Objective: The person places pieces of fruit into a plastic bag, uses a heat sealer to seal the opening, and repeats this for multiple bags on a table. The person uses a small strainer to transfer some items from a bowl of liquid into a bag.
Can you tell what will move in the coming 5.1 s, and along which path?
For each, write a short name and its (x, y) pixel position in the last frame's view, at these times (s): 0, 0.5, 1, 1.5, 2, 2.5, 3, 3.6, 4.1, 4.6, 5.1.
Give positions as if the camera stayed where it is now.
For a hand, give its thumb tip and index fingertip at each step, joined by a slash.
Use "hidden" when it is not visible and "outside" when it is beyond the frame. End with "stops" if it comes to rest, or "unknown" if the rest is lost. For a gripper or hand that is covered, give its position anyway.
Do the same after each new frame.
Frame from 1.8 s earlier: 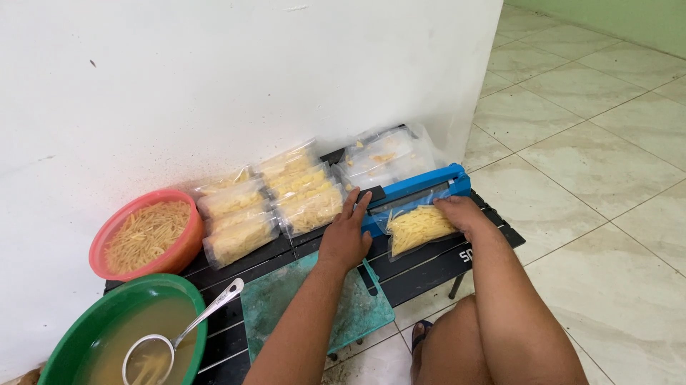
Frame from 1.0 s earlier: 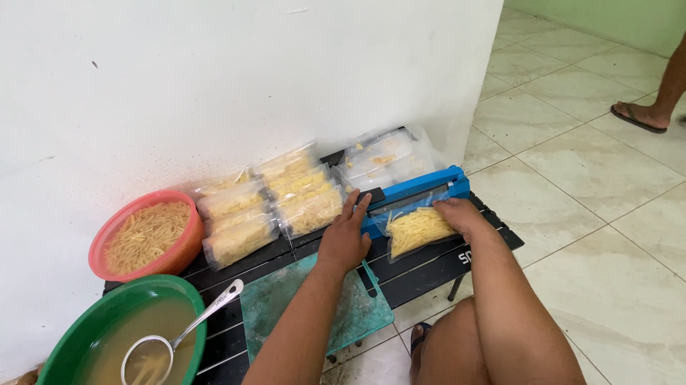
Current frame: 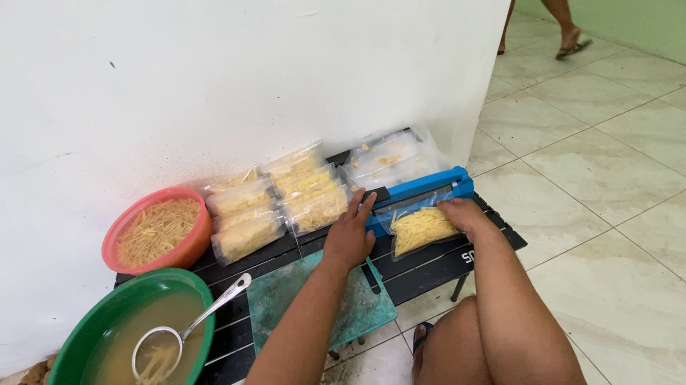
clear plastic bag of yellow strips: (422, 227) (423, 227) (422, 227) (422, 228) (422, 227) (420, 229) (422, 228) (401, 230) (335, 264) (313, 287) (316, 311)
left hand: (368, 230)/(373, 193) (369, 228)/(375, 192) (369, 231)/(374, 192) (369, 231)/(373, 192) (368, 230)/(373, 192) (378, 220)/(366, 188) (383, 228)/(380, 227) (362, 226)/(371, 230) (291, 264)/(297, 268) (272, 288)/(277, 293) (288, 315)/(291, 316)
right hand: (436, 204)/(441, 209) (436, 205)/(443, 211) (436, 204)/(441, 211) (436, 205)/(442, 210) (438, 205)/(442, 210) (437, 206)/(441, 209) (441, 204)/(443, 206) (428, 203)/(426, 212) (361, 235)/(356, 237) (344, 264)/(338, 265) (346, 289)/(343, 298)

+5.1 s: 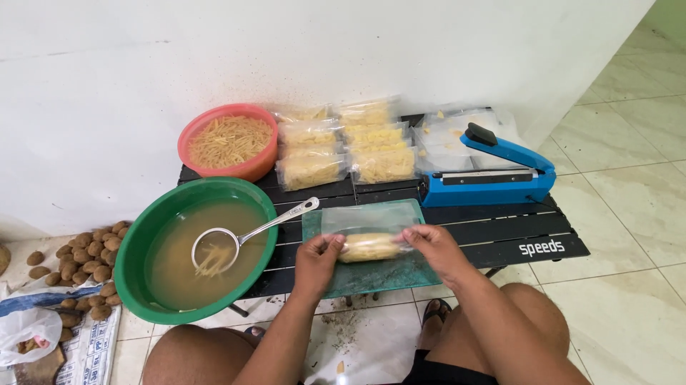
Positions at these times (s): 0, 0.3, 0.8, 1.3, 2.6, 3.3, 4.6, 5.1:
left hand: (344, 238)/(345, 240) (331, 248)/(335, 262) (333, 251)/(334, 253) (332, 246)/(334, 252) (325, 242)/(325, 245) (335, 238)/(337, 236) stops
right hand: (405, 229)/(397, 238) (400, 243)/(395, 252) (400, 244)/(399, 249) (399, 241)/(397, 247) (397, 229)/(393, 237) (397, 225)/(394, 231) stops

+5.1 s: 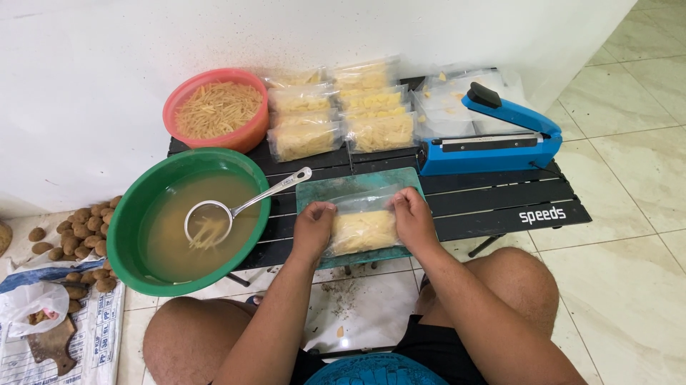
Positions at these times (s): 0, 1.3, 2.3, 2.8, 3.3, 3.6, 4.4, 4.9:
clear plastic bag of yellow strips: (363, 227) (364, 224) (361, 226) (363, 225) (359, 226) (361, 220) (363, 231) (360, 251)
left hand: (331, 210)/(335, 209) (334, 205)/(336, 209) (331, 201)/(332, 210) (332, 201)/(334, 201) (331, 197)/(332, 197) (333, 201)/(333, 202) (337, 227)/(336, 226) (335, 279)/(335, 270)
right hand: (398, 196)/(391, 206) (396, 191)/(392, 205) (401, 185)/(395, 196) (401, 188)/(394, 202) (387, 197)/(381, 201) (388, 188)/(382, 197) (397, 226)/(386, 220) (403, 270)/(397, 266)

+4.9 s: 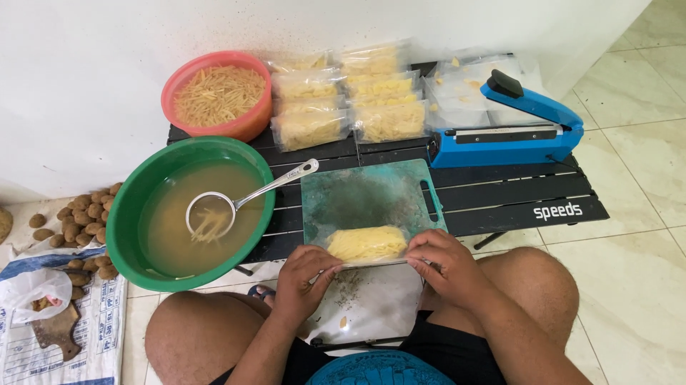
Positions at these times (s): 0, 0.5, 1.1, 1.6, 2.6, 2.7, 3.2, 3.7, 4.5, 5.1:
clear plastic bag of yellow strips: (367, 244) (364, 246) (365, 245) (363, 245) (367, 242) (368, 242) (369, 241) (373, 240) (370, 233) (368, 230)
left hand: (341, 273)/(340, 263) (337, 264)/(339, 264) (326, 248)/(331, 244) (383, 310)/(391, 292) (386, 261)/(390, 236) (386, 260)/(390, 235) (386, 258)/(385, 231) (370, 258)/(371, 220) (367, 252)/(364, 216) (359, 250)/(360, 213)
right hand: (410, 264)/(405, 260) (409, 254)/(410, 264) (409, 246)/(408, 258) (410, 241)/(404, 251) (407, 242)/(406, 224) (408, 241)/(405, 219) (387, 258)/(383, 228) (388, 255)/(381, 232) (378, 254)/(378, 221) (378, 248)/(376, 218)

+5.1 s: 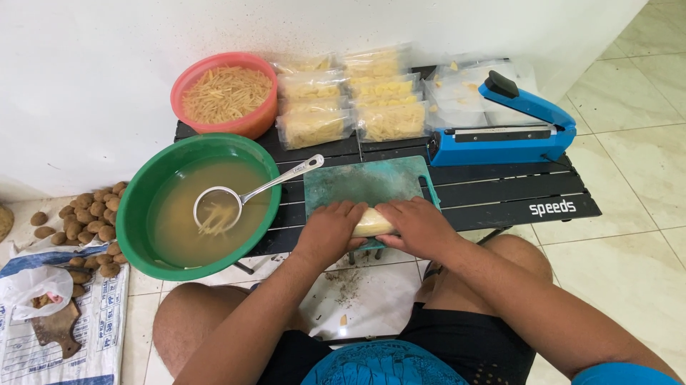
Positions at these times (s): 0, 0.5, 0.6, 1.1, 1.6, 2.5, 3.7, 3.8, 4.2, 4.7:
clear plastic bag of yellow strips: (369, 221) (368, 222) (366, 220) (352, 186) (328, 150) (308, 148) (311, 145) (311, 144) (309, 145) (303, 140)
left hand: (360, 241)/(361, 205) (361, 241)/(362, 205) (359, 240)/(361, 196) (353, 232)/(355, 193) (306, 154)/(312, 141) (300, 161)/(300, 143) (299, 156)/(297, 133) (300, 164)/(300, 133) (296, 161)/(297, 135) (294, 152)/(290, 126)
right hand: (379, 238)/(378, 210) (380, 237)/(375, 209) (380, 237)/(375, 208) (375, 205)/(371, 179) (352, 168)/(353, 149) (321, 162)/(319, 138) (323, 148)/(321, 132) (323, 149)/(319, 128) stops

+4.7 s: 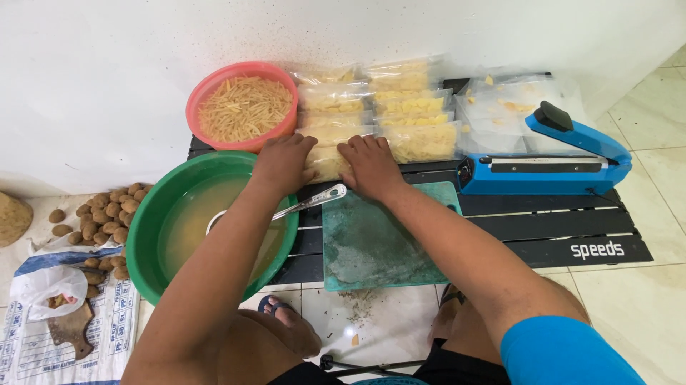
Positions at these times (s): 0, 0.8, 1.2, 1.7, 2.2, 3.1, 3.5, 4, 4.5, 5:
left hand: (315, 173)/(312, 145) (357, 294)/(361, 276) (359, 282)/(354, 260) (355, 276)/(354, 260) stops
right hand: (341, 172)/(339, 147) (342, 184)/(337, 149) (393, 235)/(395, 206) (396, 233)/(401, 223) (396, 229)/(403, 219) (334, 186)/(329, 153) (335, 185)/(331, 155) (332, 190)/(322, 150) (402, 144)/(403, 126) (376, 177)/(369, 156)

